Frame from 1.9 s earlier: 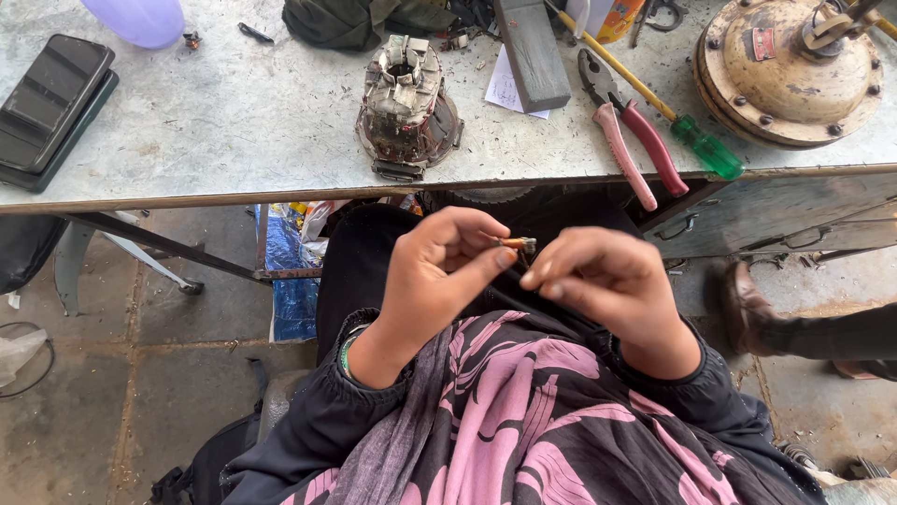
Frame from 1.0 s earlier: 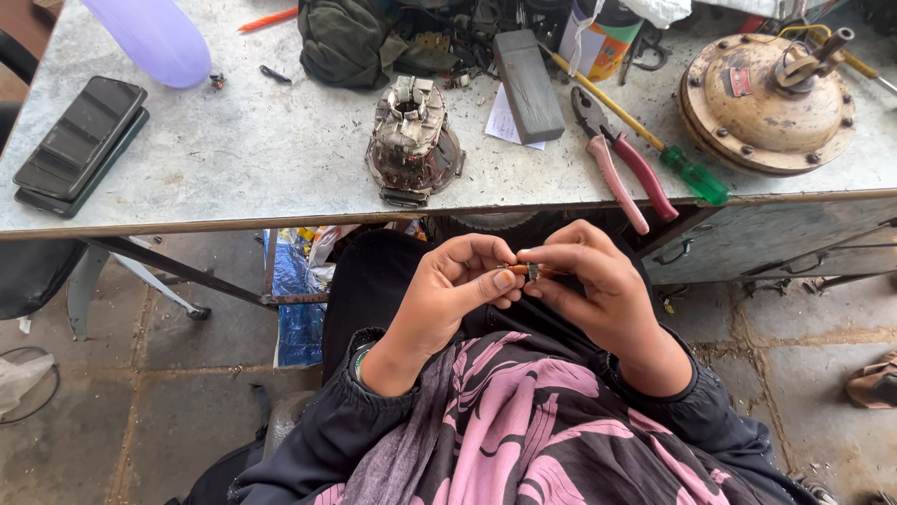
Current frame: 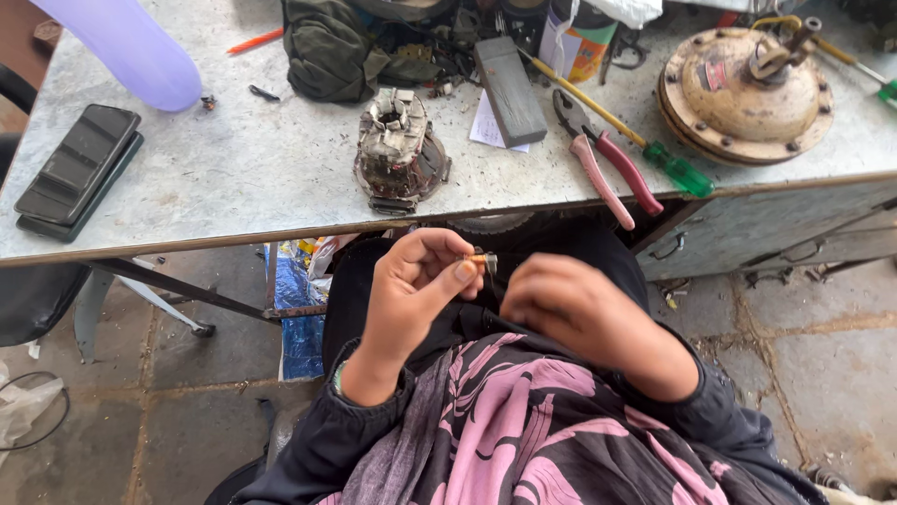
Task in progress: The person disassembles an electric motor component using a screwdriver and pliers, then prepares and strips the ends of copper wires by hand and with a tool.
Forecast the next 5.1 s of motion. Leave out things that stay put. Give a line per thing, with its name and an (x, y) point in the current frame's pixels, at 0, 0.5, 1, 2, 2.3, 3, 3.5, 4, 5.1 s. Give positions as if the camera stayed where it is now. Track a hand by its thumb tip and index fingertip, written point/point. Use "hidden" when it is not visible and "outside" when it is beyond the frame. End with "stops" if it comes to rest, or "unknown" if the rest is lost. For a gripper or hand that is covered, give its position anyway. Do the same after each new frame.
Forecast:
small copper wire coil component: (484, 261) (472, 256) (497, 287) (510, 283) (502, 277) (502, 260) (580, 269) (641, 303) (681, 323)
left hand: (480, 270)/(481, 257) (465, 268)/(465, 251) (479, 291)/(485, 273) (506, 292)/(515, 277) (489, 283)/(495, 266) (491, 266)/(489, 253) (567, 277)/(566, 264) (616, 294)/(627, 286) (655, 326)/(661, 308)
right hand: (521, 305)/(517, 297) (529, 319)/(501, 310) (547, 298)/(512, 285) (529, 299)/(520, 284) (535, 277)/(528, 263) (526, 312)/(534, 294) (613, 322)/(631, 291) (697, 339)/(726, 318) (739, 371)/(775, 314)

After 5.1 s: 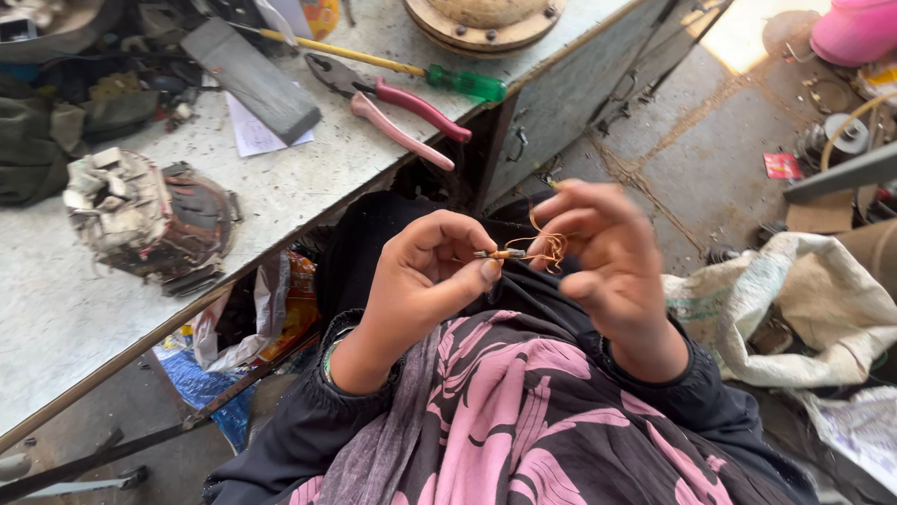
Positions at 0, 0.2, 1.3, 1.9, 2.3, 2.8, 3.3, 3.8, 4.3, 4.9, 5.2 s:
small copper wire coil component: (506, 255) (521, 256) (503, 246) (503, 229) (495, 231) (515, 244) (498, 262) (466, 213) (463, 211) (493, 233) (513, 247)
left hand: (491, 267)/(487, 247) (498, 268)/(499, 250) (489, 257)/(489, 241) (501, 263)/(489, 243) (484, 243)/(481, 227) (496, 258)/(504, 229) (484, 274)/(485, 230) (459, 231)/(445, 203) (454, 228)/(448, 201) (485, 246)/(493, 209) (490, 260)/(505, 237)
right hand: (568, 279)/(572, 202) (543, 248)/(545, 228) (533, 245)/(522, 238) (529, 259)/(520, 238) (538, 256)/(525, 242) (532, 262)/(522, 259) (513, 235)/(506, 234) (501, 280)/(483, 278) (517, 262)/(498, 227) (516, 262)/(499, 264) (553, 244)/(540, 246)

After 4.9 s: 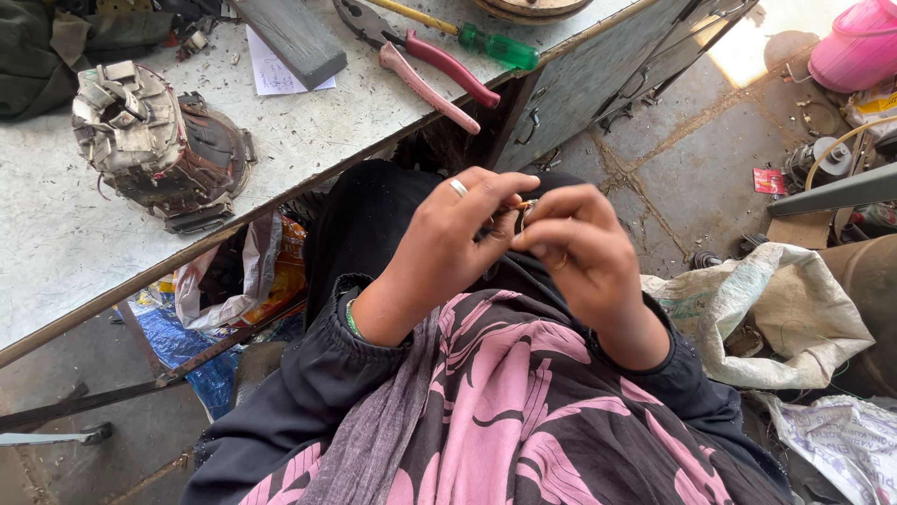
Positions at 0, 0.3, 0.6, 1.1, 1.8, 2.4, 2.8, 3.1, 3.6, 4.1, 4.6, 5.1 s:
small copper wire coil component: (524, 205) (546, 219) (563, 239) (541, 203) (522, 204) (520, 199) (532, 228) (525, 234) (542, 261) (472, 182) (521, 278) (488, 192)
left hand: (515, 216)/(532, 178) (520, 230)/(543, 206) (540, 244)/(555, 219) (525, 217)/(525, 190) (502, 210)/(513, 198) (506, 210)/(516, 197) (515, 226)/(531, 221) (524, 234)/(529, 222) (521, 255)/(532, 246) (456, 191)/(461, 179) (510, 284)/(510, 265) (472, 203)/(470, 191)
right hand: (541, 238)/(525, 237) (585, 221)/(574, 221) (618, 206)/(608, 199) (585, 220)/(580, 217) (568, 222)/(561, 224) (604, 231)/(588, 237) (601, 205)/(588, 209) (554, 234)/(544, 233) (574, 210)/(567, 203) (497, 292)/(486, 287) (530, 237)/(528, 220) (499, 313)/(519, 261)

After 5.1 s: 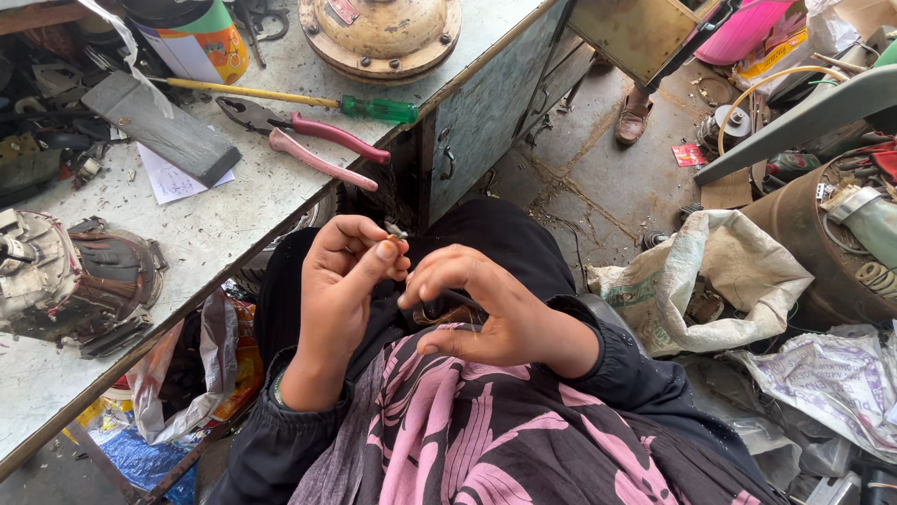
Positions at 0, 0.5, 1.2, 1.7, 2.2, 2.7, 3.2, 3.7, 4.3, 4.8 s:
small copper wire coil component: (392, 236) (415, 256) (416, 261) (415, 237) (425, 253) (429, 256) (439, 270) (433, 275) (330, 285) (292, 309)
left hand: (387, 247)/(383, 236) (408, 262)/(423, 240) (410, 264)/(416, 242) (398, 235)/(400, 223) (409, 250)/(408, 241) (411, 255)/(411, 243) (415, 265)/(414, 252) (415, 277)/(416, 266) (312, 289)/(308, 278) (271, 321)/(265, 314)
right hand: (424, 346)/(426, 294) (441, 259)/(438, 246) (432, 261)/(424, 242) (428, 279)/(425, 254) (449, 240)/(454, 229) (446, 233)/(451, 226) (441, 240)/(438, 230) (482, 203)/(480, 195) (386, 306)/(362, 296) (345, 344)/(296, 343)

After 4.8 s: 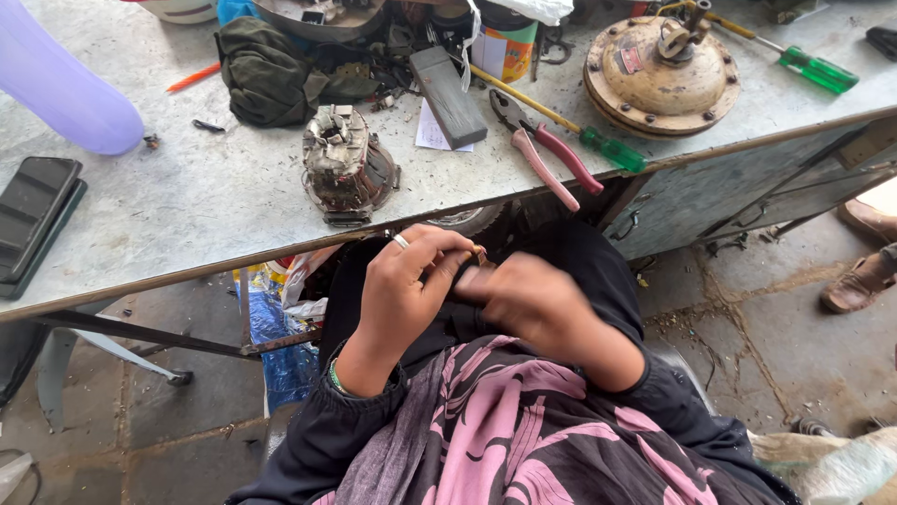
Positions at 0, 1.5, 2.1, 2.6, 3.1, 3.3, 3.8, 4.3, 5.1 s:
small copper wire coil component: (479, 254) (489, 271) (489, 267) (496, 269) (499, 282) (479, 257) (499, 297) (503, 317) (505, 309)
left hand: (463, 253)/(465, 245) (476, 269)/(476, 259) (475, 269)/(475, 259) (480, 273)/(483, 262) (481, 276)/(483, 267) (467, 261)/(466, 252) (484, 298)/(484, 283) (488, 315)/(489, 299) (490, 307)/(491, 291)
right hand: (494, 303)/(469, 279) (505, 291)/(501, 269) (523, 302)/(497, 287) (525, 266)/(524, 259) (534, 250)/(533, 244) (484, 304)/(473, 295) (588, 237)/(579, 240) (594, 224)/(583, 234) (578, 233)/(542, 255)

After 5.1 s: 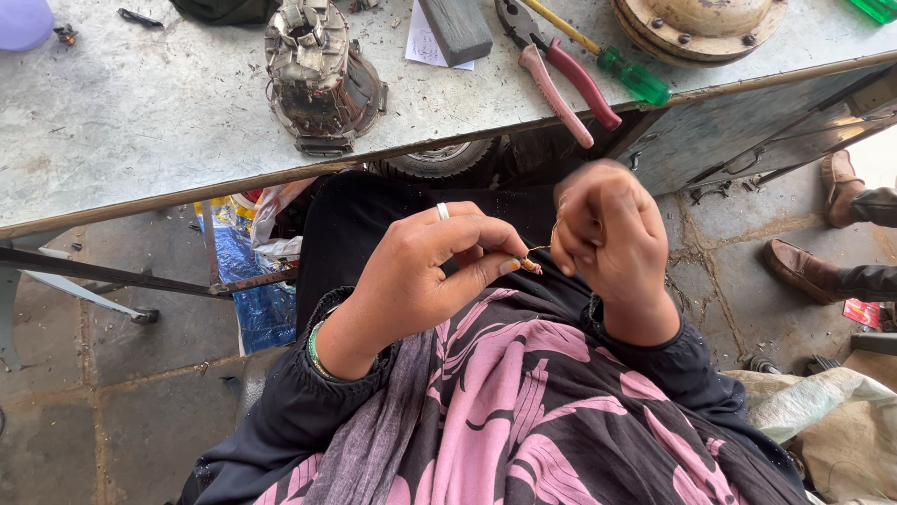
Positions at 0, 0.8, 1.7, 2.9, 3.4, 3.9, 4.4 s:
small copper wire coil component: (528, 265) (511, 223) (507, 223) (477, 194) (514, 222) (535, 281) (510, 238)
left hand: (513, 263)/(517, 246) (491, 217)/(490, 204) (486, 213)/(488, 197) (454, 192)/(452, 179) (494, 220)/(495, 207) (516, 267)/(521, 256) (485, 226)/(487, 211)
right hand: (621, 177)/(574, 202) (534, 205)/(524, 202) (533, 209)/(511, 182) (582, 162)/(571, 156) (490, 240)/(481, 223) (563, 178)/(580, 172) (535, 207)/(515, 179)

